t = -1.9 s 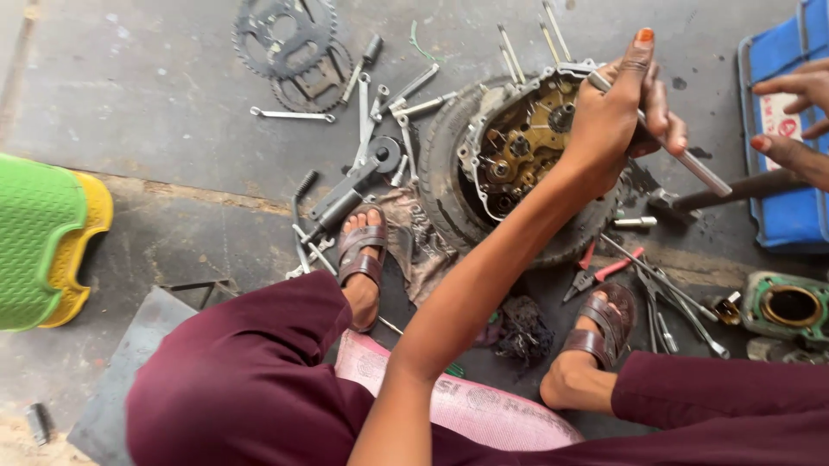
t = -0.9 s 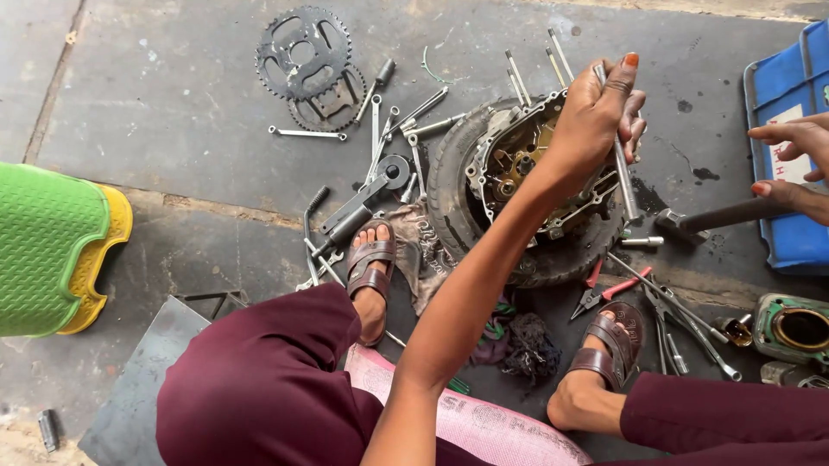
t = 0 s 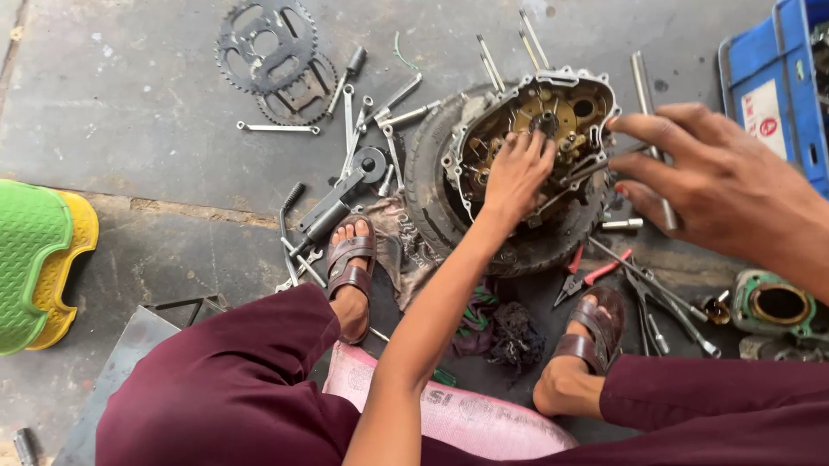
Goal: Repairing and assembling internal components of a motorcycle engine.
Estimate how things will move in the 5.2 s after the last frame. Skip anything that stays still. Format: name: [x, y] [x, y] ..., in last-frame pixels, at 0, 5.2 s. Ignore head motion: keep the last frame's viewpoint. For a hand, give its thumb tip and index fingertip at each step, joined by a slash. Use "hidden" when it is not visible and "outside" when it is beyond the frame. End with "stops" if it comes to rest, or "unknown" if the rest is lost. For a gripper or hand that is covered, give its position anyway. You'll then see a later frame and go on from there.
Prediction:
steel T-handle socket wrench: [637, 148] [701, 226]
left hand: [529, 188]/[545, 137] [538, 180]/[534, 150]
right hand: [623, 189]/[618, 157] [773, 225]/[789, 265]

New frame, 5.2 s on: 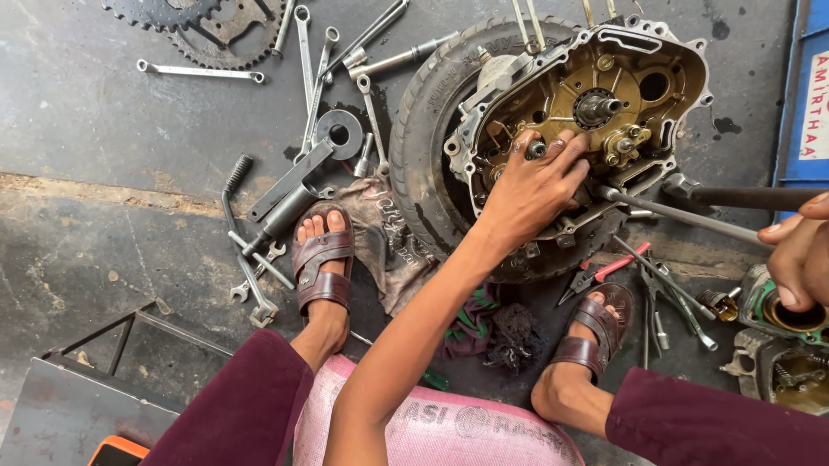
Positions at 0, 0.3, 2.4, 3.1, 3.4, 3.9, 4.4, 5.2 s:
steel T-handle socket wrench: [710, 224] [708, 221] [715, 218] [704, 213] [705, 216] [710, 226] [735, 227] [754, 218]
left hand: [571, 204]/[573, 167] [567, 203]/[571, 170] [568, 188]/[579, 165] [561, 189]/[575, 166] [569, 184]/[573, 167] [579, 189]/[581, 164] [588, 191]/[599, 162] [585, 177]/[596, 148]
right hand: [787, 236]/[792, 280] [777, 243]/[777, 278] [775, 256]/[796, 279] [766, 212]/[797, 261] [769, 212]/[790, 263] [736, 269]/[743, 221] [712, 279]/[796, 279] [803, 135]/[782, 134]

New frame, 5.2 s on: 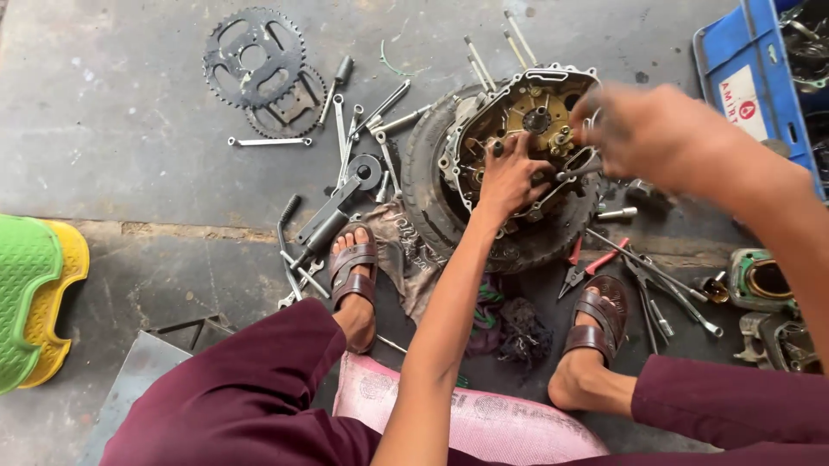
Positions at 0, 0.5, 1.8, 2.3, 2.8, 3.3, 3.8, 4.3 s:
steel T-handle socket wrench: [593, 146] [568, 168] [608, 169] [607, 158] [598, 136] [585, 147] [593, 147] [629, 159]
left hand: [548, 191]/[551, 170] [539, 182]/[547, 171] [543, 180]/[544, 169] [531, 168]/[540, 169] [531, 171]/[540, 165] [533, 177]/[538, 164] stops
right hand: [586, 93]/[587, 99] [547, 141]/[549, 139] [600, 152]/[611, 155] [569, 107]/[587, 102] [650, 112]/[630, 102] [572, 128]/[583, 126] [614, 64]/[586, 86] [700, 64]/[645, 100]

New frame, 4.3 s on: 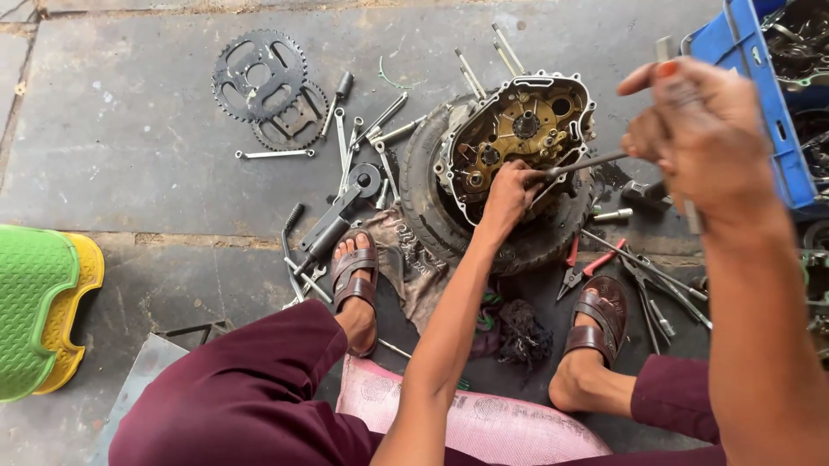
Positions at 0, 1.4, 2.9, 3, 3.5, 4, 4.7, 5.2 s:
steel T-handle socket wrench: [611, 157] [570, 151] [576, 156] [575, 153] [585, 156] [601, 166] [680, 179] [587, 247]
right hand: [667, 62]/[623, 100] [599, 112]/[571, 117] [602, 149]/[599, 142] [602, 143]/[602, 138] [624, 149]/[618, 141] [617, 161]/[616, 159] [759, 140]/[729, 148] [608, 204]/[602, 203]

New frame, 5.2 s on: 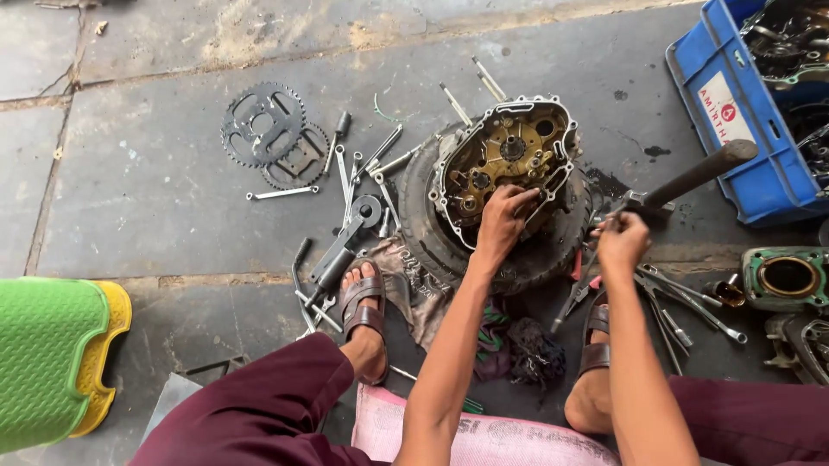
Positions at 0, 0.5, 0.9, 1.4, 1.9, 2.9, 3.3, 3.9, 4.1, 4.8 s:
steel T-handle socket wrench: [593, 263] [583, 288] [622, 333] stops
small metal lever with coil spring and bolt: hidden [533, 194] [551, 169] [582, 167] [586, 175] [581, 180] [587, 182] [608, 193] [612, 194] [601, 194]
left hand: [530, 207]/[538, 188] [526, 202]/[530, 186] [540, 181]/[538, 158] [567, 186]/[571, 153] [569, 190]/[572, 158] [562, 200]/[568, 173] [571, 201]/[578, 166] [599, 220]/[603, 175] [602, 221]/[606, 175] [589, 208]/[592, 171]
right hand: [615, 216]/[609, 215] [608, 250]/[611, 251] [568, 182]/[573, 166] [586, 183]/[604, 156] [590, 195]/[610, 170] [584, 198]/[605, 179] [591, 199]/[614, 174] [619, 213]/[632, 180] [621, 214]/[637, 181] [611, 216]/[633, 194]

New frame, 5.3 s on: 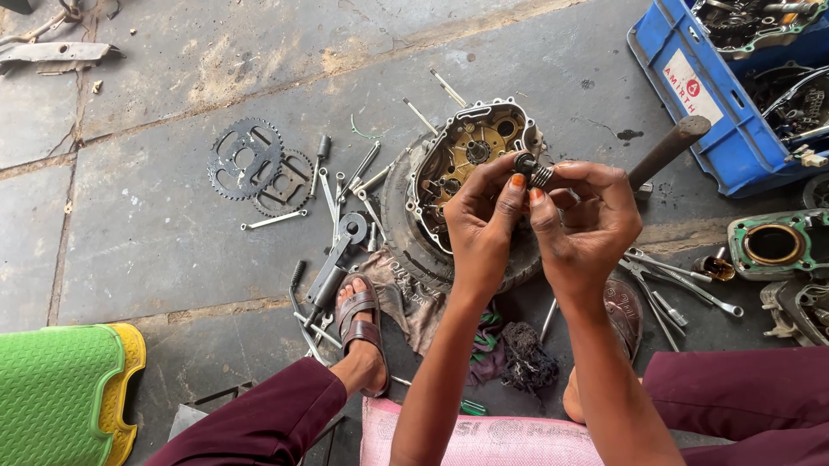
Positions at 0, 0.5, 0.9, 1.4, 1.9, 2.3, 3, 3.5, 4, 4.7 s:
left hand: [520, 182]/[520, 155] [520, 183]/[517, 155] [523, 184]/[517, 152] [524, 185]/[515, 148] [529, 192]/[520, 152] [530, 194]/[520, 156] [537, 197]/[530, 161] [540, 197]/[529, 168] [532, 194]/[530, 169] [527, 191]/[520, 169]
right hand: [538, 190]/[562, 169] [542, 190]/[557, 161] [543, 189]/[552, 162] [535, 185]/[553, 161] [542, 184]/[554, 158] [551, 186]/[557, 160] stops

